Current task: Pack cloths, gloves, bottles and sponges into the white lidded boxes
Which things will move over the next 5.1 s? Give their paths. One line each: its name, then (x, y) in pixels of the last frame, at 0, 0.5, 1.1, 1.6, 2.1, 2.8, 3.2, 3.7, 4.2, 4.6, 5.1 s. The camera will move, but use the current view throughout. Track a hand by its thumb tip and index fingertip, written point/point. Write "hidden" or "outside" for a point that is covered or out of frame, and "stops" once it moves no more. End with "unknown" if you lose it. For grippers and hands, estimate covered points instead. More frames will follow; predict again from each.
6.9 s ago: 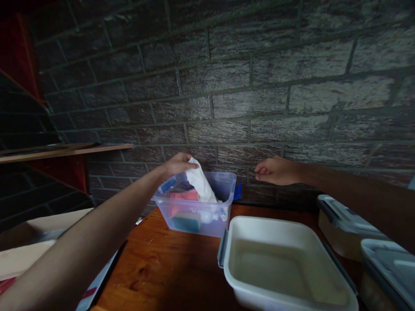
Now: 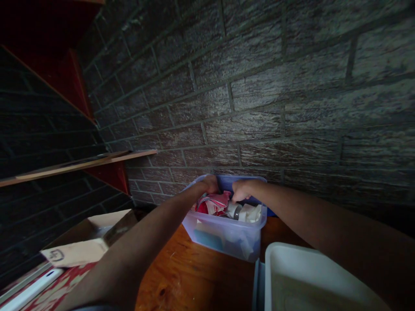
teal cloth with hanging loop: hidden (243, 165) (350, 205) (405, 237) outside (383, 278) (296, 228) (320, 259) (354, 284) (377, 304) outside
left hand: (225, 188)/(224, 185) (226, 151)/(232, 141) (293, 179)/(282, 171) (407, 208)/(378, 210) (404, 196)/(399, 213) (291, 174)/(289, 193) (236, 160)/(239, 169) (280, 175)/(275, 194) (281, 181)/(275, 201) (297, 190)/(288, 209) (295, 216)/(296, 231)
right hand: (233, 202)/(235, 198) (244, 166)/(248, 149) (376, 155)/(360, 163) (399, 170)/(353, 154) (402, 224)/(378, 202) outside (381, 180)/(363, 201) (408, 255)/(406, 290) outside outside outside/(412, 283)

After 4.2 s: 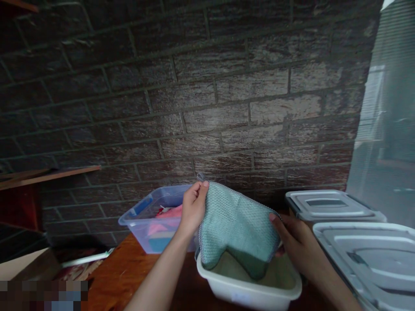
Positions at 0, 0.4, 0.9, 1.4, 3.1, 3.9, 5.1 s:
teal cloth with hanging loop: (237, 228) (245, 234) (244, 244) (233, 215) (238, 225) (242, 233) (233, 196)
left hand: (208, 183)/(207, 196) (217, 187)/(215, 200) (219, 203)/(221, 214) (198, 176)/(199, 186) (190, 179)/(199, 181) (239, 177)/(239, 181) (196, 160)/(198, 172)
right hand: (268, 219)/(271, 235) (271, 196)/(276, 212) (269, 212)/(266, 224) (273, 188)/(273, 202) (268, 173)/(272, 186) (223, 172)/(226, 178) (265, 157)/(269, 171)

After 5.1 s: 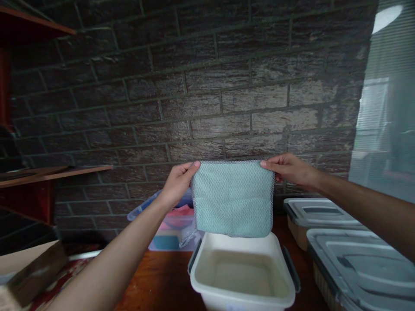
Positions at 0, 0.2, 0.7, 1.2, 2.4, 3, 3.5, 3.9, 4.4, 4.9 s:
teal cloth with hanging loop: (233, 198) (233, 198) (233, 198) (234, 201) (252, 230) (250, 222) (243, 218) (247, 225) (243, 219) (241, 227)
left hand: (201, 165)/(203, 176) (201, 166)/(203, 176) (201, 166)/(201, 178) (208, 175)/(209, 171) (220, 222)/(225, 212) (198, 218)/(201, 232) (197, 215)/(208, 215) (211, 209)/(211, 199) (202, 200)/(203, 212) (214, 203)/(211, 206)
right hand: (262, 165)/(266, 177) (263, 166)/(267, 178) (261, 162)/(265, 174) (256, 155)/(260, 167) (264, 197)/(263, 202) (285, 200)/(286, 209) (284, 209)/(271, 211) (273, 212)/(262, 198) (271, 207)/(277, 217) (263, 206)/(262, 212)

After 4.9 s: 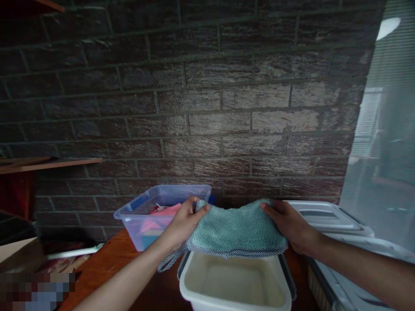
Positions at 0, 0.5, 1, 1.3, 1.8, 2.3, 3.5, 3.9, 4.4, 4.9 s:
teal cloth with hanging loop: (237, 230) (236, 235) (237, 249) (236, 252) (237, 264) (236, 261) (239, 235) (242, 226) (240, 226) (239, 231)
left hand: (209, 203)/(206, 206) (208, 212)/(205, 219) (207, 227)/(211, 224) (213, 228)/(221, 211) (212, 239)/(216, 245) (211, 238)/(214, 248) (209, 227)/(210, 221) (215, 235)/(213, 217) (211, 238)/(208, 217) (208, 234)/(208, 216)
right hand: (261, 208)/(260, 215) (263, 219)/(270, 231) (262, 235)/(265, 239) (261, 238)/(266, 245) (263, 246)/(268, 251) (263, 248)/(271, 254) (269, 225)/(278, 236) (272, 213)/(274, 220) (273, 214)/(280, 222) (271, 219)/(277, 227)

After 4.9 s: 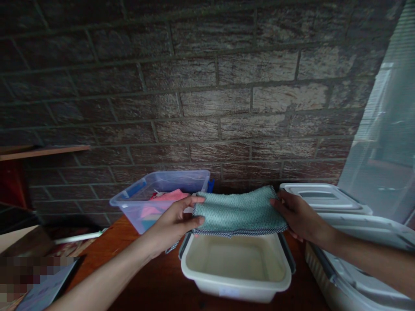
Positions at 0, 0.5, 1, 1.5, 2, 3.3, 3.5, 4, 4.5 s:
teal cloth with hanging loop: (238, 213) (238, 217) (237, 214) (237, 226) (235, 239) (234, 247) (235, 248) (235, 253) (236, 248)
left hand: (206, 218)/(206, 200) (204, 212)/(206, 201) (202, 213)/(204, 201) (204, 216)/(208, 204) (207, 221)/(211, 220) (208, 228)/(208, 234) (209, 230)/(210, 236) (210, 234)/(209, 242) (206, 232)/(207, 235)
right hand: (271, 201)/(277, 208) (269, 205)/(276, 216) (271, 202)/(276, 213) (265, 210)/(274, 223) (262, 217)/(278, 233) (259, 229)/(276, 240) (258, 231)/(274, 238) (259, 237)/(270, 240) (261, 230)/(269, 235)

